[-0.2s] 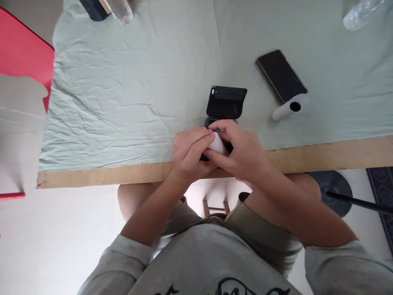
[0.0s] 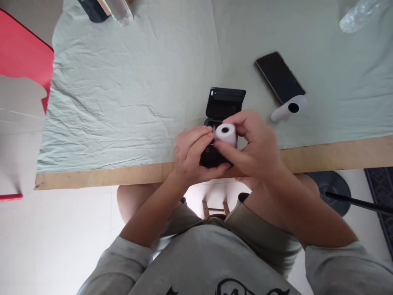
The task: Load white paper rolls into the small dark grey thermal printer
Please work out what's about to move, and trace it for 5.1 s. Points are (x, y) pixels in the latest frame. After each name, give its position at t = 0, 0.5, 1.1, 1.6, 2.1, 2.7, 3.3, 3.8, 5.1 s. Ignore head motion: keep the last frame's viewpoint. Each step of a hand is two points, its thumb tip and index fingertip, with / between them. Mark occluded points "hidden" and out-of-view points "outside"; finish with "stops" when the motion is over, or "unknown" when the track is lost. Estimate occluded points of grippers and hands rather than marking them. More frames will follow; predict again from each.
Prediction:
thick white paper roll with narrow core: (225, 135) (261, 112) (259, 116) stops
slim white paper roll with wide core: (287, 111) (287, 111) (290, 111) (283, 111) (284, 113) (312, 100) (227, 128) (222, 129) (220, 143)
left hand: (225, 161)/(217, 136) (212, 144)/(212, 129) (211, 143)/(213, 130) (212, 143)/(213, 130) (212, 144)/(213, 129) (213, 144)/(213, 130) (212, 145)/(213, 130) (214, 145)/(208, 122) (218, 151)/(208, 121)
right hand: (215, 141)/(221, 129) (252, 115)/(256, 106) (284, 113)/(296, 102) (276, 119)/(278, 105) (273, 119)/(278, 105) (302, 109)/(332, 80) (227, 135)/(220, 114) (228, 133)/(221, 128) (238, 121)/(235, 101)

